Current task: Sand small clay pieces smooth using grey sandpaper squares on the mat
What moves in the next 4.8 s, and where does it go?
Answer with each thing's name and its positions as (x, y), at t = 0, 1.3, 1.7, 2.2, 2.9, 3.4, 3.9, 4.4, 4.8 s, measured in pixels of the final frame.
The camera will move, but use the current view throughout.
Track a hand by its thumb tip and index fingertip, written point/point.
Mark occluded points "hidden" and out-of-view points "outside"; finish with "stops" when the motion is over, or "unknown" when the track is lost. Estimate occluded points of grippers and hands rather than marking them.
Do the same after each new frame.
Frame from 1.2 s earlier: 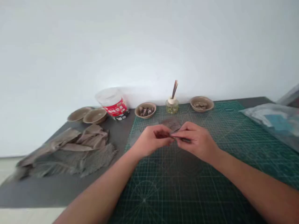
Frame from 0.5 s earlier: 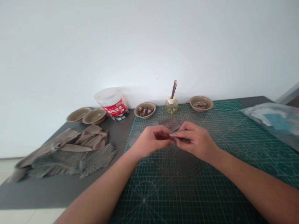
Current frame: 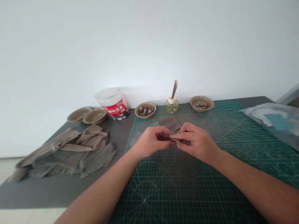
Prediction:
small brown clay piece: (171, 138) (172, 135) (171, 132) (169, 128) (183, 138) (179, 154) (184, 155) (183, 146) (185, 145)
worn light grey sandpaper square: (180, 139) (181, 140) (184, 132) (178, 155) (182, 153) (178, 152) (179, 153) (181, 152) (182, 152)
left hand: (175, 145)/(174, 140) (175, 143)/(174, 137) (174, 139)/(172, 131) (169, 130)/(168, 125) (179, 154)/(180, 146) (176, 156)/(177, 151) (178, 160)/(175, 150) stops
right hand: (177, 142)/(170, 137) (178, 141)/(170, 137) (180, 135)/(178, 134) (178, 160)/(173, 148) (184, 143)/(185, 140) (183, 157)/(181, 158) (185, 158)/(185, 160) (184, 150)/(183, 144) (185, 149)/(182, 142)

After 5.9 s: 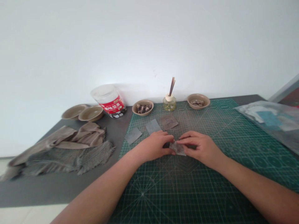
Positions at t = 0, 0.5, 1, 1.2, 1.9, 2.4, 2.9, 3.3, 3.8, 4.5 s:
small brown clay piece: (179, 144) (180, 147) (183, 149) (180, 153) (184, 148) (182, 146) (185, 150) (183, 152) (179, 147) (185, 142)
left hand: (175, 155)/(172, 147) (174, 154)/(173, 145) (175, 154)/(173, 146) (175, 154)/(173, 145) (175, 154)/(172, 145) (175, 154)/(173, 146) (175, 154)/(173, 145) (174, 152)/(173, 146) (170, 149)/(173, 146) (175, 153)/(175, 146)
right hand: (183, 148)/(176, 144) (182, 150)/(179, 149) (184, 153)/(184, 155) (184, 157)/(184, 160) (185, 155)/(185, 157) (185, 152)/(184, 153) (186, 154)/(186, 157) (188, 156)/(189, 158) (185, 152)/(183, 154) (188, 147)/(186, 145)

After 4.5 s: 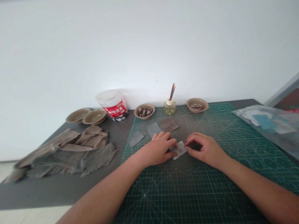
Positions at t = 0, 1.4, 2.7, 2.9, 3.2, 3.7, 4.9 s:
small brown clay piece: (185, 144) (187, 149) (181, 151) (185, 151) (184, 146) stops
right hand: (188, 149)/(187, 147) (188, 152)/(188, 154) (187, 153)/(185, 155) (188, 153)/(188, 156) (187, 150)/(187, 152) stops

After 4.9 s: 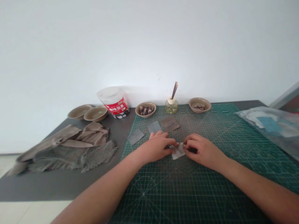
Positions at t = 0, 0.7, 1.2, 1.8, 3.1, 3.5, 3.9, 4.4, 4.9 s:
small brown clay piece: (185, 147) (180, 145) (182, 145) (180, 152) (176, 158) (176, 159) (175, 155) (176, 154) (179, 153)
right hand: (185, 151)/(185, 153) (184, 149)/(184, 152) (184, 149)/(184, 150) (183, 155)/(180, 154) (180, 164)/(180, 167) (180, 167)/(180, 170) (179, 161)/(179, 163) (178, 159)/(177, 161) (179, 159)/(179, 161)

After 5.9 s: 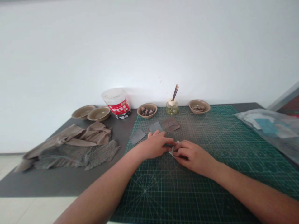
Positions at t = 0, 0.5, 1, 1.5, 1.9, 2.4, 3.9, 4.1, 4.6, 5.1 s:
small brown clay piece: (174, 154) (179, 150) (175, 152) (176, 153) (177, 157) (177, 152) (172, 129) stops
worn light grey sandpaper square: (176, 151) (177, 152) (176, 152) (176, 152) (177, 151) (176, 151) (177, 152) (180, 152) (183, 140) (184, 141)
left hand: (170, 149)/(175, 147) (171, 150)/(176, 147) (171, 150)/(176, 147) (171, 149)/(176, 146) (172, 150)/(177, 146) (171, 150)/(176, 147) (174, 134)/(173, 127) (173, 134)/(172, 128) (173, 134)/(172, 128) (174, 137)/(171, 132)
right hand: (177, 158)/(177, 161) (180, 156)/(179, 158) (179, 157)/(179, 159) (179, 156)/(178, 158) (181, 160)/(180, 162) (181, 157)/(181, 159) (173, 160)/(169, 148) (177, 166)/(174, 149) (177, 146)/(177, 136) (184, 143)/(181, 141)

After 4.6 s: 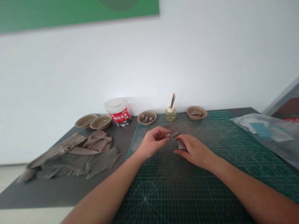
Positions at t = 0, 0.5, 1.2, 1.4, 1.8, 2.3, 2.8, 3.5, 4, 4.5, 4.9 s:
small brown clay piece: (168, 136) (170, 137) (170, 139) (170, 140) (171, 142) (171, 141) (171, 143) stops
worn light grey sandpaper square: (182, 146) (183, 147) (180, 137) (180, 140) (180, 142) (182, 144) (181, 145) stops
left hand: (172, 140)/(170, 134) (173, 143)/(169, 138) (175, 146)/(170, 140) (175, 147)/(171, 141) (175, 148)/(173, 142) stops
right hand: (176, 152)/(176, 141) (182, 149)/(179, 147) (176, 141)/(175, 138) (175, 145)/(173, 142) (176, 145)/(172, 142) (176, 145)/(171, 142) (177, 146)/(172, 142) stops

